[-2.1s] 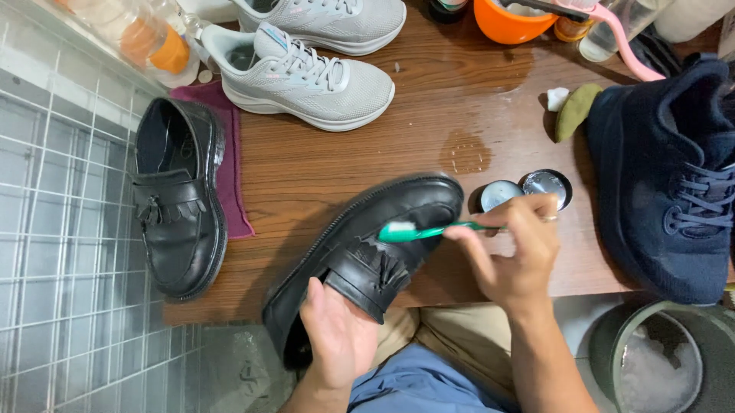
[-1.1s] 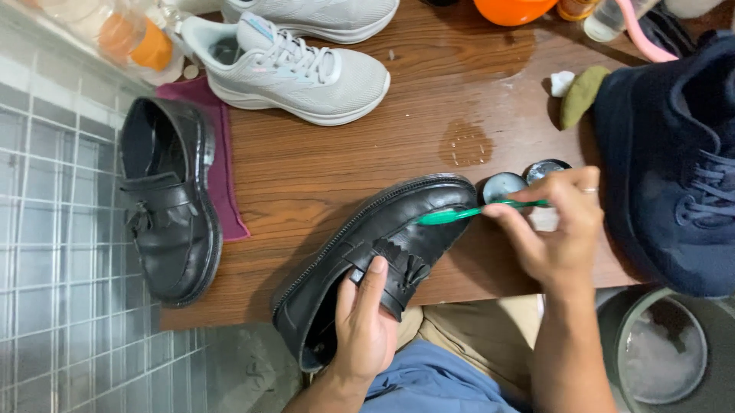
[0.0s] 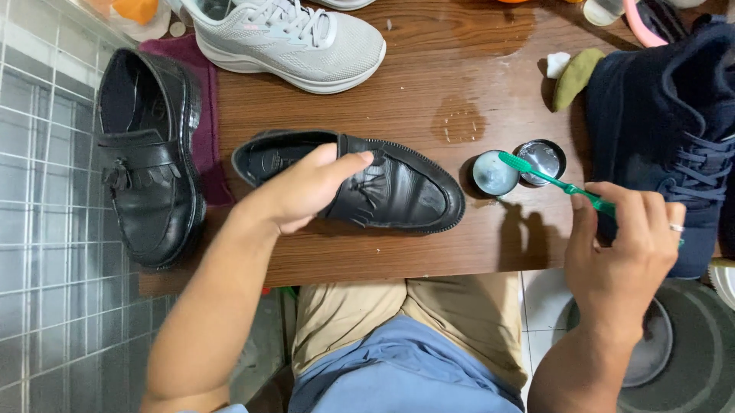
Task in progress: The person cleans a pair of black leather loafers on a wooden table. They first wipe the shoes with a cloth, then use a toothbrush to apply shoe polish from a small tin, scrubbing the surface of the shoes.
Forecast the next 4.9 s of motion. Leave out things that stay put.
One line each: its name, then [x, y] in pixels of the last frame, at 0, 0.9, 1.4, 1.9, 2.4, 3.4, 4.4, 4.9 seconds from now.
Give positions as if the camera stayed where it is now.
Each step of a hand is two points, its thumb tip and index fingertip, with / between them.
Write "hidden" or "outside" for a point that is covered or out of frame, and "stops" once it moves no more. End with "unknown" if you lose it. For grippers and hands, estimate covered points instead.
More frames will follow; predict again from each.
black leather tassel loafer: [350, 184] [361, 176] [361, 176] [356, 174] [317, 175] [314, 171] stops
green toothbrush: [574, 192] [556, 192] [557, 191] [525, 187] [420, 164] [417, 166] [414, 181] [396, 195]
left hand: [369, 155]/[365, 170] [400, 171]/[364, 131] [401, 192]/[371, 140] [394, 163]/[340, 114] [344, 147]/[334, 129] [340, 146]/[341, 130] stops
right hand: [585, 192]/[592, 190] [570, 199]/[569, 195] [573, 196]/[574, 192] [546, 173]/[547, 194] [395, 134]/[432, 154] [392, 142]/[431, 158] [387, 156]/[427, 170] [375, 168]/[414, 179]

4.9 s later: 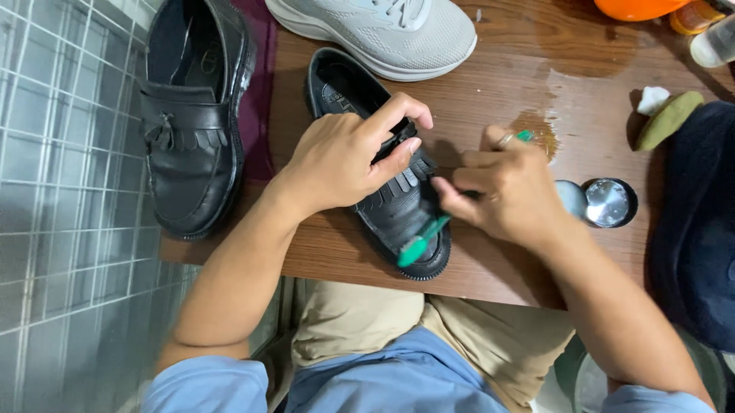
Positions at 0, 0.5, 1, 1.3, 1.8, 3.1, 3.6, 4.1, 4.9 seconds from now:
green toothbrush: [457, 206] [465, 196] [470, 188] [468, 194] [481, 194] [487, 230] [468, 221] [483, 183] [466, 201]
right hand: [442, 174]/[480, 193] [446, 168]/[485, 194] [451, 160]/[481, 189] [451, 162]/[483, 194] [465, 166]/[490, 199] [483, 190]/[516, 229] [464, 179]/[495, 210] [463, 159]/[494, 185] [450, 169]/[492, 191]

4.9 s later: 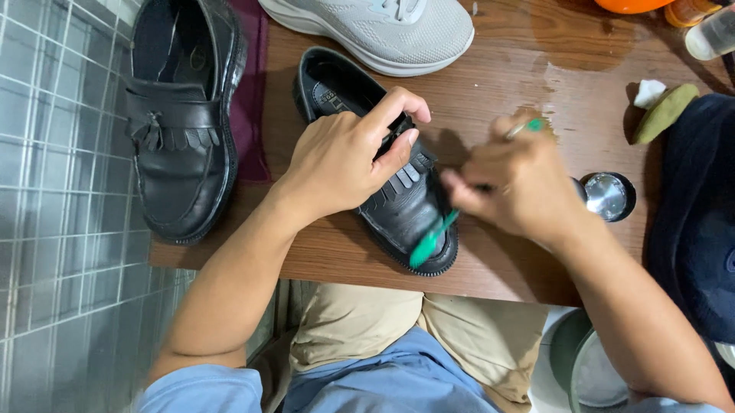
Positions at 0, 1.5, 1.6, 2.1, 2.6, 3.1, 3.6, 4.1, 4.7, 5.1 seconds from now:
black leather tassel loafer: [379, 164] [367, 194] [365, 196] [363, 197] [366, 196] [365, 195] [365, 192] [366, 193] [371, 196] [372, 198]
green toothbrush: [466, 201] [493, 253] [528, 248] [549, 238] [549, 203] [614, 223] [627, 233] [621, 229] [623, 234] [524, 187]
left hand: [409, 136]/[415, 121] [385, 164]/[386, 151] [381, 165]/[382, 152] [379, 163]/[381, 149] [379, 164]/[381, 148] [378, 163]/[379, 146] [443, 216]/[410, 164] [418, 201]/[408, 156] [440, 258]/[459, 214] [412, 226]/[393, 171]
right hand: [450, 169]/[492, 190] [510, 218]/[531, 275] [537, 216]/[554, 269] [563, 206]/[573, 263] [553, 174]/[564, 231] [660, 191]/[646, 261] [643, 238]/[644, 238] [637, 237]/[639, 233] [640, 241]/[634, 240] [534, 169]/[548, 194]

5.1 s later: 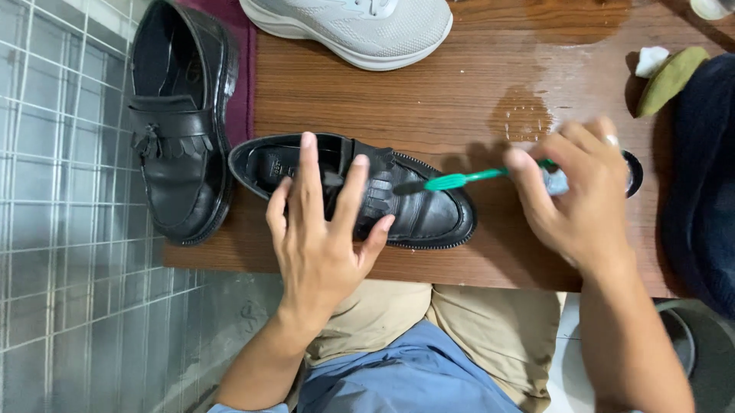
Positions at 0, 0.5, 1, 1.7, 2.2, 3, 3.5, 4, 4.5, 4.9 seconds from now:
green toothbrush: [505, 171] [435, 177] [448, 153] [452, 169] [430, 180] [456, 151] [481, 167] [496, 163] [481, 135] [435, 178]
left hand: [389, 216]/[368, 164] [345, 198]/[367, 170] [341, 194]/[365, 170] stops
right hand: [513, 152]/[531, 177] [415, 147]/[455, 156] [419, 138]/[462, 150] [427, 147]/[470, 152] [409, 150]/[456, 157] [429, 129]/[474, 140] [456, 141]/[501, 154] [467, 144]/[510, 162] [451, 119]/[490, 145] [419, 140]/[461, 156]

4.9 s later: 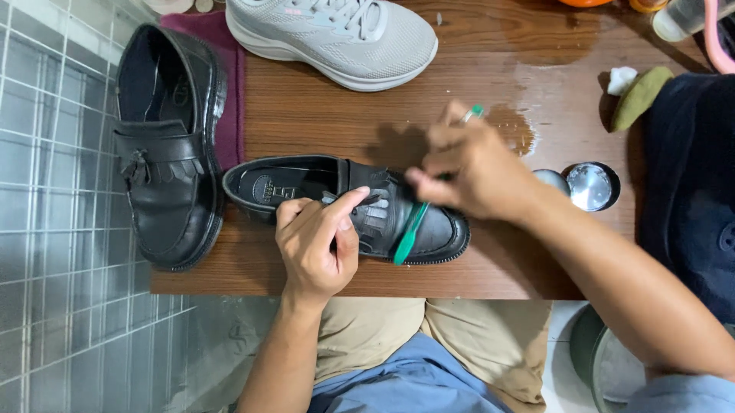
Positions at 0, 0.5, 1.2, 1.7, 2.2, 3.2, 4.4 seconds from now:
green toothbrush: [431, 195] [569, 147] [619, 228] [609, 224] [608, 224] [615, 230] [623, 231]
left hand: [339, 214]/[363, 191] [337, 217]/[361, 192] [410, 240]/[375, 193] [384, 216]/[355, 167] [477, 322]/[494, 286] [435, 272]/[388, 169] [476, 276]/[461, 198]
right hand: [413, 159]/[454, 173] [576, 98]/[619, 161] [637, 241]/[634, 227] [630, 239]/[624, 223] [624, 232]/[626, 224] [631, 241]/[632, 230] [637, 239]/[641, 231]

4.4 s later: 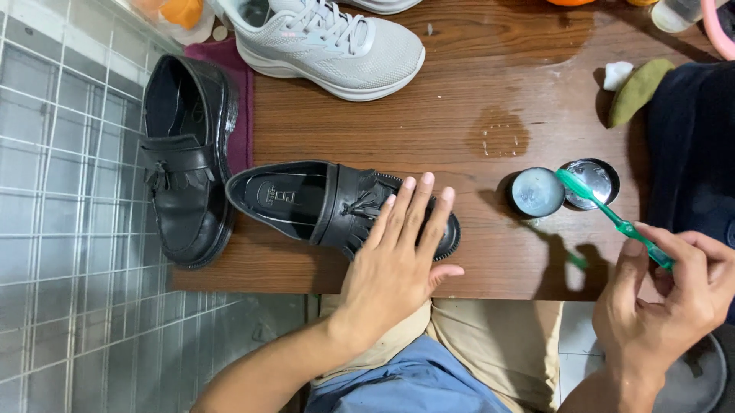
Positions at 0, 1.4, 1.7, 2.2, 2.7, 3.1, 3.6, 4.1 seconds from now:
black leather tassel loafer: [343, 210] [330, 211] [329, 210] [330, 206] [328, 205] [328, 205] [357, 226] [358, 228]
green toothbrush: [624, 226] [620, 216] [617, 218] [612, 213] [607, 213] [623, 213] [507, 197] [548, 224]
left hand: [470, 272]/[450, 194] [402, 273]/[361, 166] [359, 211]/[358, 166] [342, 195]/[356, 161] [343, 197]/[349, 160] [338, 192]/[350, 160] [396, 225]/[382, 170] [398, 214]/[352, 165]
right hand: [638, 234]/[642, 225] [633, 230]/[631, 216] [633, 229]/[632, 219] [624, 226]/[624, 211] [617, 225]/[620, 215] [630, 220]/[632, 217] [506, 195]/[528, 193] [554, 217]/[570, 222]

